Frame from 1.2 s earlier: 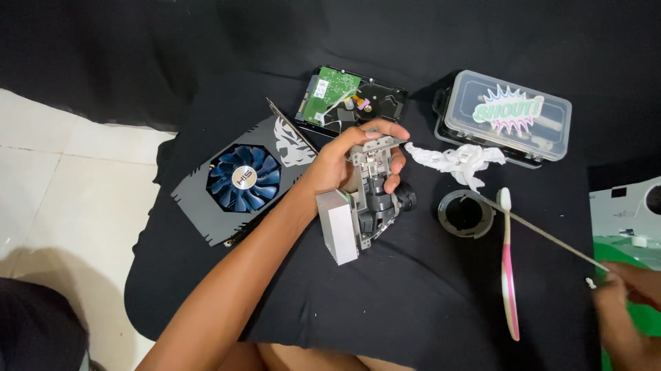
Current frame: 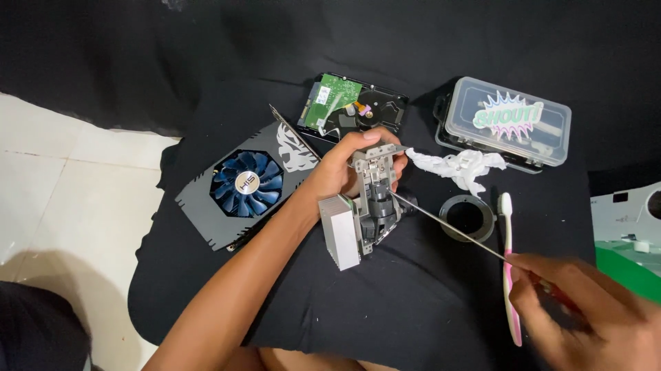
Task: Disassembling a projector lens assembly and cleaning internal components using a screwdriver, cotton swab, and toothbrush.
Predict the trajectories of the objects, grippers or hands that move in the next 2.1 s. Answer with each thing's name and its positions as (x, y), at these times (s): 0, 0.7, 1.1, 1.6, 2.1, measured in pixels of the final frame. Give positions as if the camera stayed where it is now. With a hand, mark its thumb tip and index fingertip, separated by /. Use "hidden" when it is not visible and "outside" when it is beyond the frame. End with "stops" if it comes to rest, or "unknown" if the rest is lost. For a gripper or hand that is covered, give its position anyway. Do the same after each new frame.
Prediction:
long screwdriver with red handle: (487, 250) (493, 247) (488, 220) (469, 219) (447, 238)
right hand: (528, 287)/(519, 261) (517, 286)/(526, 266) (522, 226)/(553, 288) (532, 254)/(504, 217) (521, 256)/(518, 237)

